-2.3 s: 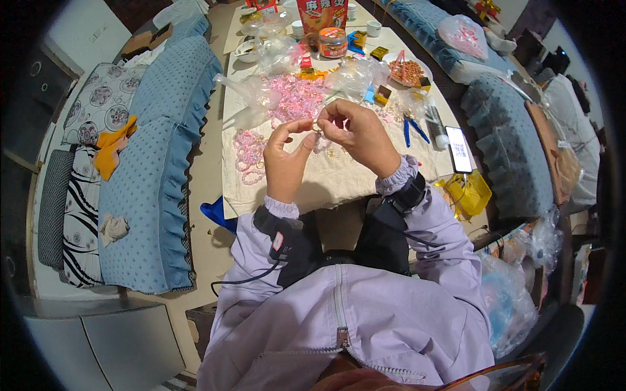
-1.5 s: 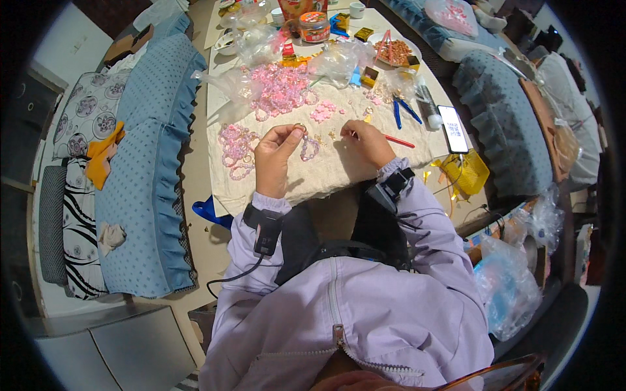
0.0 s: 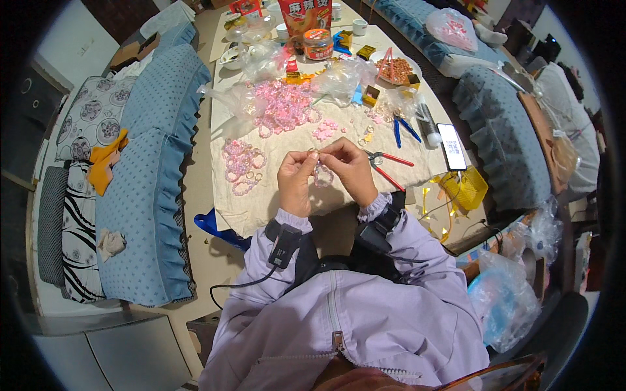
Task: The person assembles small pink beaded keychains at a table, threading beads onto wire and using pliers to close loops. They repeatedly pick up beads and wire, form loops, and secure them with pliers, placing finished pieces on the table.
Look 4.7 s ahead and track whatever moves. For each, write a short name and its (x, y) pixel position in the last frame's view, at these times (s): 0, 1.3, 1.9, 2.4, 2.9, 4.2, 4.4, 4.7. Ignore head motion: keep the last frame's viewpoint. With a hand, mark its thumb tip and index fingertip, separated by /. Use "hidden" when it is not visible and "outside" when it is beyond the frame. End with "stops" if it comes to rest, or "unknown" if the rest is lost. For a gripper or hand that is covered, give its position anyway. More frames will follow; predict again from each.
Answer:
pink beaded loop keychain: (321, 172) (319, 171) (323, 175) (326, 183) (326, 186) (316, 200) (317, 200) (311, 199)
left hand: (313, 155)/(309, 154) (314, 158)/(314, 155) (317, 163)/(313, 160) (318, 165)/(314, 161) (314, 167)/(312, 162) (312, 187)/(309, 181) (312, 185)/(309, 180) (309, 179)/(306, 176)
right hand: (321, 156)/(323, 155) (324, 156)/(322, 159) (324, 160)/(322, 161) (322, 166)/(322, 165) (322, 166)/(325, 163) (318, 184)/(319, 184) (316, 185)/(320, 183) (314, 178)/(317, 178)

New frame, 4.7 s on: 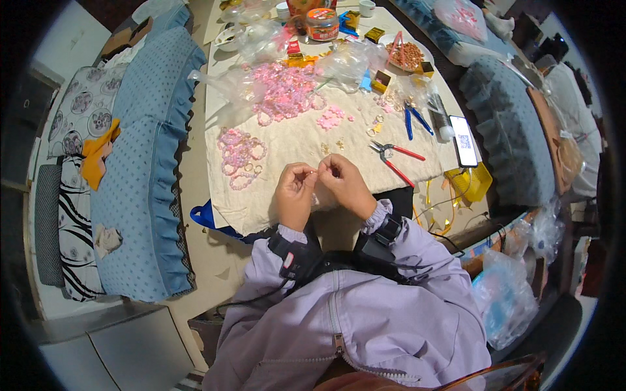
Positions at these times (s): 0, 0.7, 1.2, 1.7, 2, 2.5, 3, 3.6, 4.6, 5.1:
pink beaded loop keychain: (316, 195) (304, 181) (297, 180) (301, 170) hidden hidden hidden hidden hidden hidden
small pink charm: hidden hidden (333, 123) (313, 149) (310, 157) (311, 160) (309, 163) (315, 157) hidden hidden
left hand: (314, 173)/(310, 169) (299, 154)/(294, 151) (291, 152)/(287, 149) (294, 151)/(287, 149) (295, 152)/(288, 153) (298, 153)/(291, 154) (302, 154)/(295, 154) (311, 157)/(308, 153) (323, 162)/(324, 159) (317, 157)/(318, 154)
right hand: (318, 171)/(322, 171) (313, 146)/(314, 147) (338, 127)/(339, 123) (323, 144)/(320, 150) (318, 151)/(315, 157) (321, 157)/(319, 162) (316, 158)/(321, 153) (318, 159)/(327, 151) (328, 165)/(334, 154) (325, 158)/(328, 154)

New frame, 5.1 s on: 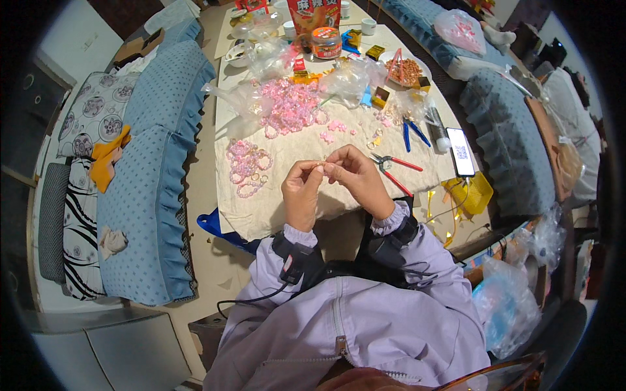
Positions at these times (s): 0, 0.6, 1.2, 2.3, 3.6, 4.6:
red-handled pliers: (392, 167) (392, 167) (392, 167) (392, 167) (381, 169) (373, 182)
left hand: (320, 167)/(321, 164) (319, 168)/(318, 165) (320, 170)/(331, 161) (334, 188)/(341, 186) (327, 175)/(331, 176) (330, 180)/(334, 175)
right hand: (326, 167)/(330, 164) (327, 172)/(332, 163) (332, 177)/(336, 166) (346, 198)/(347, 184) (381, 186)/(383, 161) (379, 198)/(371, 168)

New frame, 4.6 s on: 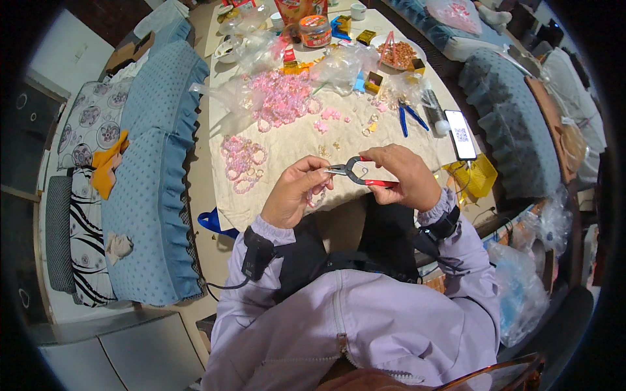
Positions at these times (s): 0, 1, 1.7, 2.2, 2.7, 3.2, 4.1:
pink beaded loop keychain: (316, 194) (312, 191) (320, 193) (322, 185) (332, 161) (329, 149) (309, 122)
red-handled pliers: (364, 172) (380, 151) (394, 152) stops
left hand: (323, 171)/(328, 166) (317, 167)/(323, 167) (320, 166)/(327, 173) (316, 159)/(332, 163) (336, 169)/(334, 144) (324, 166)/(322, 143) (270, 192)/(267, 180)
right hand: (375, 187)/(365, 156) (381, 164)/(379, 139) (343, 179)/(336, 169) (334, 170)/(333, 159) (336, 143)/(337, 138) (334, 133)/(336, 132) (305, 100)/(311, 101)

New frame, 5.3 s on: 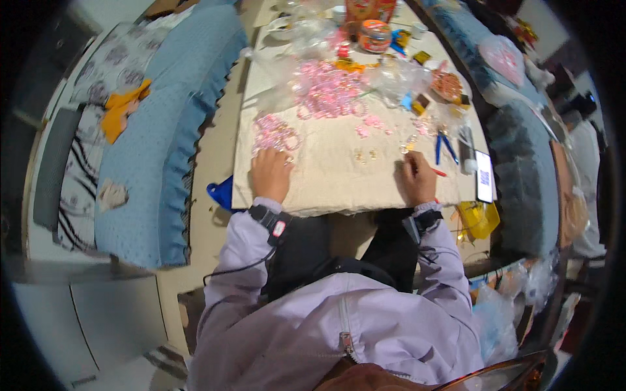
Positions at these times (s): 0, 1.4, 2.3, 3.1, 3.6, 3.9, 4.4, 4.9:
pink beaded loop keychain: hidden (311, 156) (353, 186) (358, 190) (367, 167) (372, 163) (379, 175) (379, 182)
left hand: (289, 165)/(285, 160) (301, 140)/(307, 138) (345, 161)/(346, 161) (352, 170)/(356, 157) (359, 145)/(355, 141) (354, 137)/(349, 134) (360, 145)/(357, 138) (364, 153)/(362, 145)
right hand: (405, 162)/(408, 155) (374, 150)/(377, 147) (350, 159)/(355, 153) (354, 164)/(356, 154) (372, 141)/(374, 134) (374, 147)/(368, 147) (374, 152)/(371, 151) (374, 160)/(379, 155)

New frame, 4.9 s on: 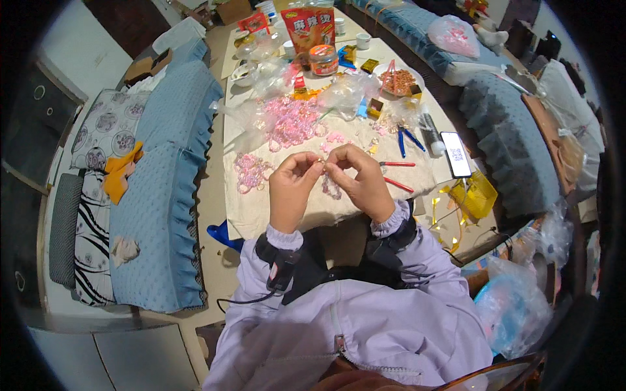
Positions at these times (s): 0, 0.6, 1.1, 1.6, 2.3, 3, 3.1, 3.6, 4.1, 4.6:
pink beaded loop keychain: (332, 184) (334, 184) (331, 178) (323, 166) (322, 167) (303, 185) (297, 187) (299, 186) (306, 186) (305, 192)
small pink charm: hidden hidden hidden hidden hidden hidden hidden (331, 150) (312, 167) (316, 172)
left hand: (319, 165)/(317, 159) (324, 168)/(321, 162) (324, 167)/(318, 162) (318, 156)/(313, 151) (319, 156)/(309, 153) (298, 170)/(290, 170) (297, 172)/(289, 172) (297, 174)/(289, 174) (300, 173)/(291, 172) (303, 174)/(293, 173)
right hand: (328, 168)/(332, 163) (329, 170)/(333, 169) (331, 164)/(332, 165) (327, 153)/(330, 153) (325, 154)/(328, 156) (347, 167)/(346, 162) (346, 160)/(345, 155) (330, 152)/(333, 149) (315, 171)/(314, 165) (318, 175)/(316, 165)

